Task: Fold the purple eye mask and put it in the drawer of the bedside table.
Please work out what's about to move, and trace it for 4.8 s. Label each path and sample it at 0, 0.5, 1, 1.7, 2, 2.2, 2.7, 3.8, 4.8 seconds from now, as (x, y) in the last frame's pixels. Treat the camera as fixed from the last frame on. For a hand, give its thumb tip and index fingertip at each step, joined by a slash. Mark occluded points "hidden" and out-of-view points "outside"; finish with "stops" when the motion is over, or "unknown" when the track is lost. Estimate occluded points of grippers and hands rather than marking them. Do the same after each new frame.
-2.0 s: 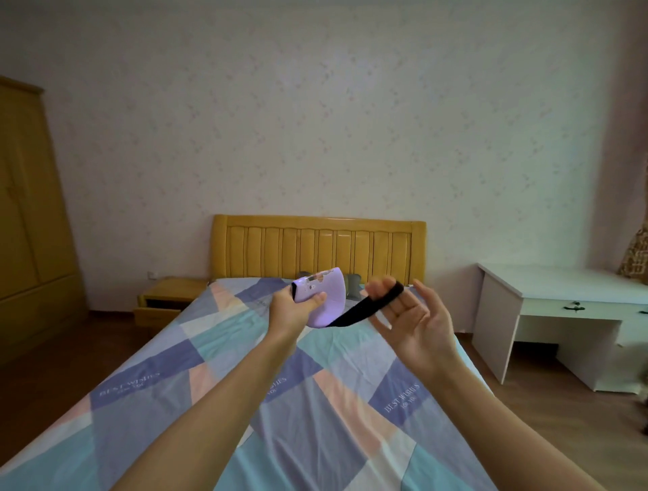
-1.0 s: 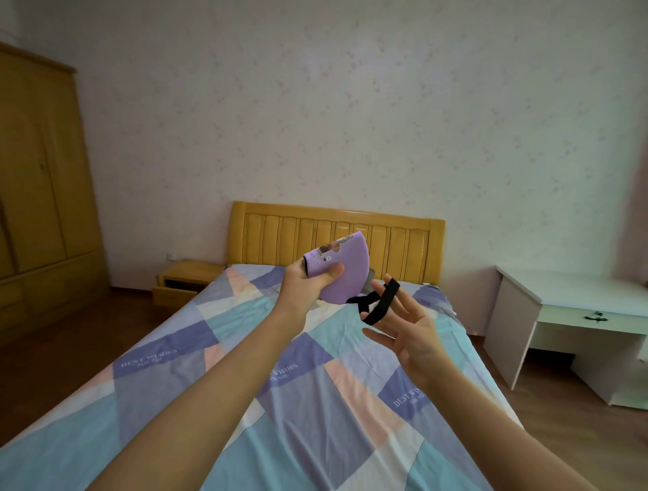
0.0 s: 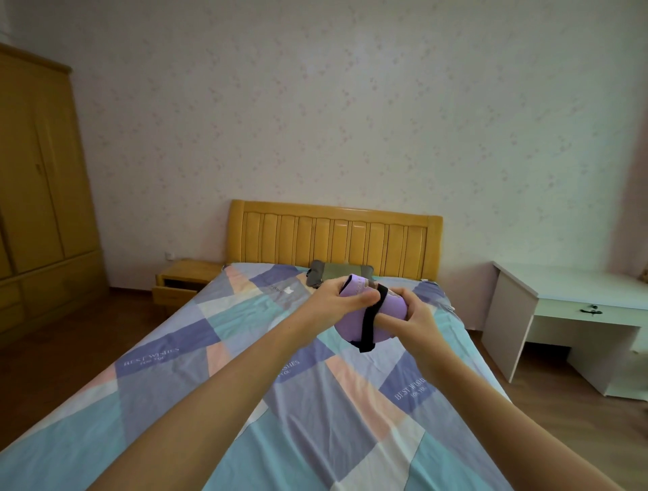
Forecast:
purple eye mask with black strap: (369, 314) (395, 309) (389, 311) outside outside outside outside outside outside
left hand: (380, 293)/(375, 290) (403, 294)/(397, 277) (374, 287)/(363, 265) outside unknown
right hand: (367, 317)/(375, 297) (409, 315)/(402, 298) (397, 307)/(392, 291) outside outside outside outside outside outside

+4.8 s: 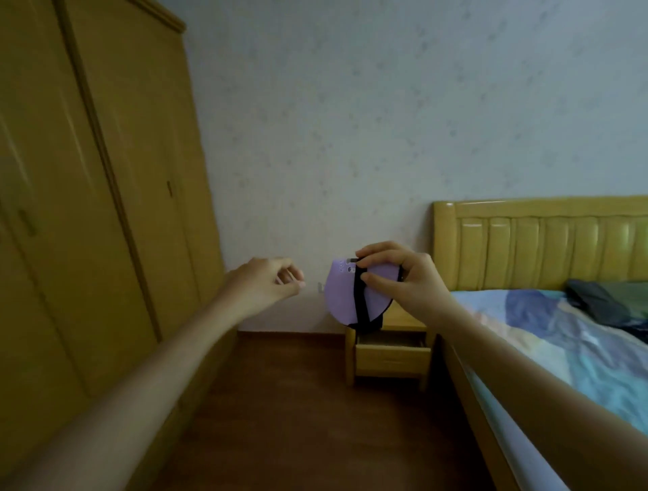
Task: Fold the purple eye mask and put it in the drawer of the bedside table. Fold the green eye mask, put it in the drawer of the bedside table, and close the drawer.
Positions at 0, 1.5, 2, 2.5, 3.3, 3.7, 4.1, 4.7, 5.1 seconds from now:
purple eye mask with black strap: (360, 293) (398, 262) (384, 321) (372, 341) (371, 346) (373, 349) (373, 351) (375, 331) (375, 331)
purple eye mask with black strap: hidden (386, 352) (386, 352) (386, 352) (386, 352) (388, 354) (391, 355) (391, 338) (391, 338)
left hand: (308, 285)/(302, 285) (388, 259)/(386, 261) (379, 319)/(376, 318) (368, 340)/(366, 337) (372, 350)/(371, 346) (375, 357)/(376, 352) (373, 358)/(374, 358) (388, 300)/(388, 300) (399, 241)/(401, 241)
right hand: (365, 275)/(357, 268) (397, 264)/(396, 260) (384, 320)/(381, 318) (374, 341)/(371, 341) (377, 348)/(373, 342) (390, 361)/(382, 348) (393, 362)/(385, 346) (399, 308)/(395, 304) (417, 245)/(415, 243)

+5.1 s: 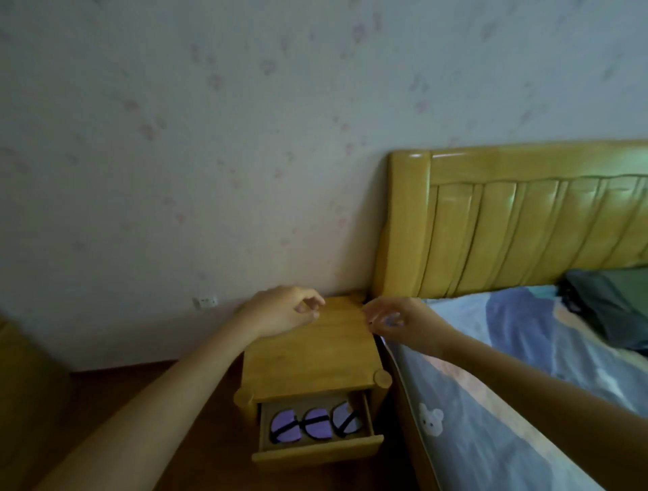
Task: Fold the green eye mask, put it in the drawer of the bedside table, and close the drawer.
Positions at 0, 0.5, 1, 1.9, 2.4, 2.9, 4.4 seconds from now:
left hand: (322, 313)/(327, 304) (414, 333)/(431, 318) unknown
right hand: (371, 327)/(363, 315) (509, 387)/(498, 347) unknown

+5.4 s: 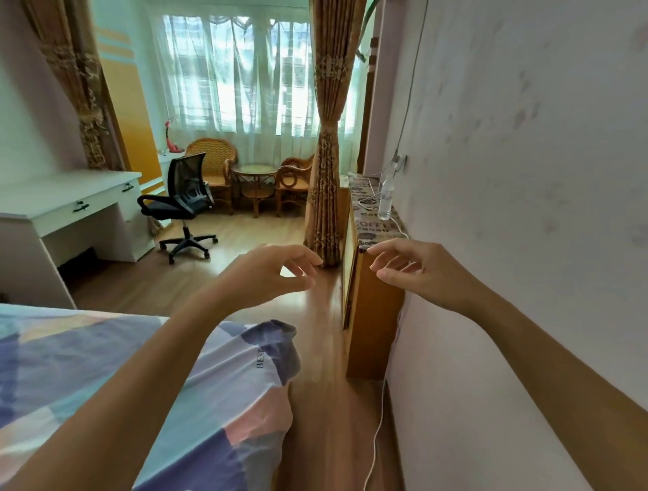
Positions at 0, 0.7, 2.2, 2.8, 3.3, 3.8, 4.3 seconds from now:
left hand: (312, 282)/(321, 264) (293, 192)/(297, 185) (205, 164)/(204, 161) (96, 205)/(93, 200) (5, 232)/outside outside outside
right hand: (378, 270)/(365, 251) (319, 187)/(312, 180) (226, 156)/(220, 150) (115, 180)/(106, 179) outside outside outside

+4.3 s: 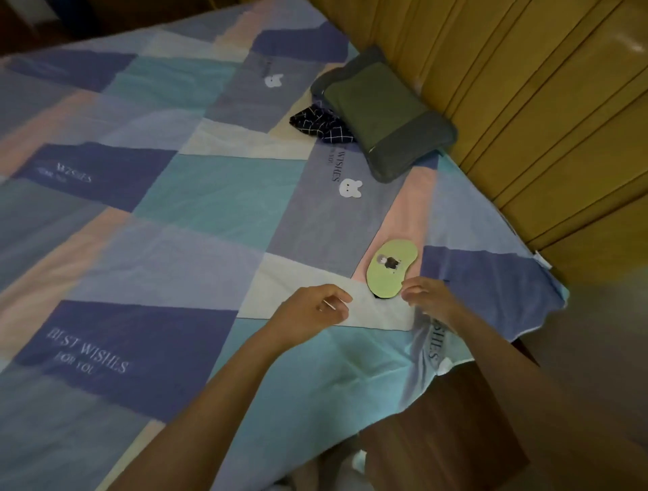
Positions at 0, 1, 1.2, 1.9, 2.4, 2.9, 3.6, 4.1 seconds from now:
green eye mask with black strap: (391, 267) (378, 268) (347, 269) (160, 199) outside outside outside outside
left hand: (348, 312)/(354, 304) (318, 300)/(324, 295) (313, 284)/(317, 273) (154, 172)/(154, 131) outside outside outside outside
right hand: (405, 300)/(402, 291) (384, 273)/(379, 268) (365, 271)/(358, 256) (142, 142)/(55, 114) outside unknown

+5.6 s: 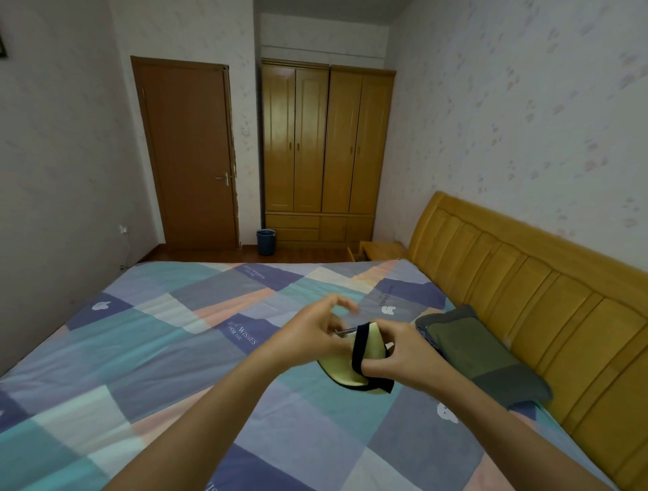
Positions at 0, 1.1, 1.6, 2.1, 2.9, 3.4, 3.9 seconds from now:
green eye mask with black strap: (356, 357) (357, 335) (356, 308) (364, 296) (353, 236) outside hidden
left hand: (360, 341)/(360, 314) (363, 302)/(366, 306) (348, 277)/(346, 285) (357, 263)/(360, 262) (233, 218)/(226, 220) unknown
right hand: (358, 363)/(352, 342) (362, 334)/(360, 332) (380, 313)/(376, 314) (361, 308)/(362, 273) (364, 245)/(355, 219) outside unknown

